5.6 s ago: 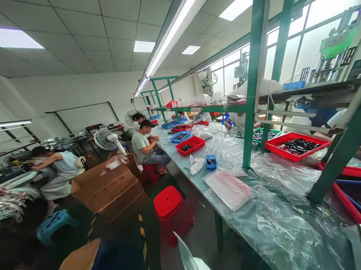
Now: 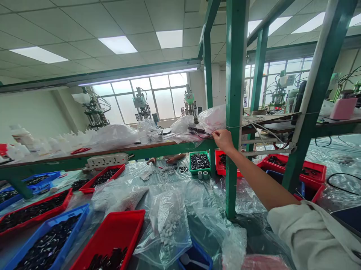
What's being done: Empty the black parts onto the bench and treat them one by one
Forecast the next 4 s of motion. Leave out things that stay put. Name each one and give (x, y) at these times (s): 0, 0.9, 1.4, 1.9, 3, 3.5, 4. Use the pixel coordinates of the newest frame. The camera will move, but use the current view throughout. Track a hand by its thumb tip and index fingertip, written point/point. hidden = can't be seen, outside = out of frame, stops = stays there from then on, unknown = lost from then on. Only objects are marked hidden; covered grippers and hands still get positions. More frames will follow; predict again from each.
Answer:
right hand: (210, 133)/(212, 135) (212, 135)/(215, 138) (240, 225)/(241, 223) outside outside unknown

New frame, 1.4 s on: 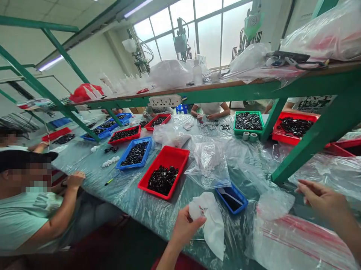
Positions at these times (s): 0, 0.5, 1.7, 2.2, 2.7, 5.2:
small white bottle: (195, 211) (190, 213) (223, 238) (193, 209) (192, 199) (212, 201)
white cloth: (212, 221) (211, 219) (211, 219) (211, 219) (211, 219) (225, 206)
left hand: (206, 217)/(203, 213) (201, 218)/(197, 201) (238, 251)/(220, 217) (201, 213)/(196, 206) (194, 204)/(194, 198) (215, 207)/(212, 204)
right hand: (299, 184)/(297, 183) (294, 234)/(291, 233) (287, 243)/(280, 241) unknown

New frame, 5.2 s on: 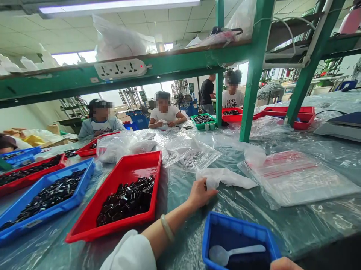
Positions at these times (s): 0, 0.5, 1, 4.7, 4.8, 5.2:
clear plastic bag of white pieces: (191, 153) (191, 153) (191, 153) hidden (179, 153) (176, 157)
small white bottle: (211, 184) (220, 183) (220, 183) hidden hidden hidden
white cloth: (227, 178) (225, 170) stops
handful of small white pieces: hidden hidden hidden hidden (202, 183) (206, 191)
left hand: (217, 189)/(212, 189) (195, 185)/(192, 177) (183, 192)/(179, 182) (174, 206)/(173, 190) (171, 206)/(171, 190) (169, 206)/(169, 190)

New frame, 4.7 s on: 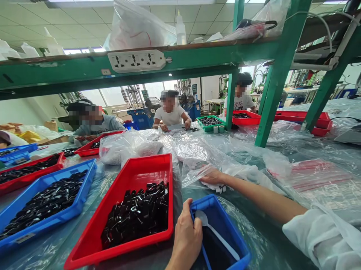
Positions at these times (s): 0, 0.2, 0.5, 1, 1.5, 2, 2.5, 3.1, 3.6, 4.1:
pile of glossy black parts: (137, 214) (137, 214) (137, 214) (137, 214) (137, 214) (137, 214) (137, 214) (137, 214) (137, 214) (145, 217)
handful of small white pieces: hidden (219, 190) (226, 200) (230, 203) (241, 216) (241, 217) (241, 215) (250, 227) stops
left hand: (195, 219)/(190, 199) (191, 218)/(187, 199) (189, 220)/(186, 199) (189, 219)/(187, 199) (191, 219)/(188, 199) (192, 218)/(188, 198) (192, 219)/(189, 198) (206, 224)/(194, 204) (153, 219)/(142, 195) (163, 204)/(154, 183)

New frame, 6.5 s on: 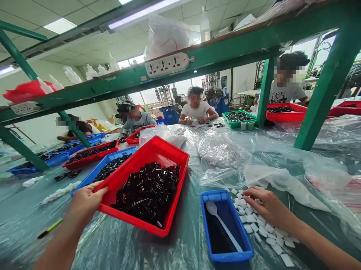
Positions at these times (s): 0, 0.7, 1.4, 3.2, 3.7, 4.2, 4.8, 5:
red plastic tray: (146, 185) (156, 181) (180, 152) hidden (125, 203) (136, 199) (132, 199) (132, 199)
pile of glossy black parts: (148, 194) (169, 197) (187, 203) (180, 207) stops
single glossy black part: hidden hidden hidden hidden hidden hidden (177, 257) (174, 249)
left hand: (108, 186)/(111, 181) (120, 177)/(120, 164) (161, 186)/(172, 159) unknown
right hand: (244, 195)/(242, 199) (245, 195)/(242, 198) (246, 195)/(242, 198) (246, 203)/(244, 206) (246, 204)/(245, 208) (246, 202)/(244, 205) (248, 199)/(245, 200) (246, 198)/(243, 196)

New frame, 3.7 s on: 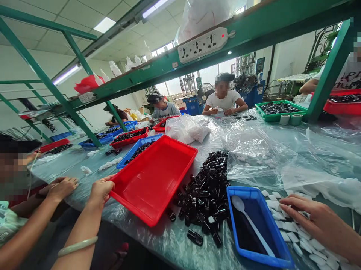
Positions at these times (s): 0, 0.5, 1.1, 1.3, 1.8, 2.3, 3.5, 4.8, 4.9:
white plastic spoon: (252, 224) (252, 224) (252, 224) (252, 224) (242, 206) (241, 205) (261, 223) (273, 239) (273, 239)
red plastic tray: (153, 178) (162, 177) stops
single glossy black part: hidden hidden (199, 234) (197, 226) (215, 237) (217, 251) (230, 267) (237, 243) (237, 244)
left hand: (120, 170)/(120, 173) (130, 179)/(128, 177) (192, 235)/(203, 232) (193, 231)/(202, 223) (215, 248)/(219, 242) (225, 261)/(225, 248) (230, 243)/(239, 266) (231, 219)/(246, 242) (231, 221)/(246, 243)
right hand: (282, 205)/(279, 209) (282, 203)/(277, 205) (285, 201)/(280, 201) (283, 199)/(277, 196) (254, 214)/(249, 220) (257, 217)/(251, 219) (275, 229)/(276, 228) outside/(348, 233) outside/(354, 238)

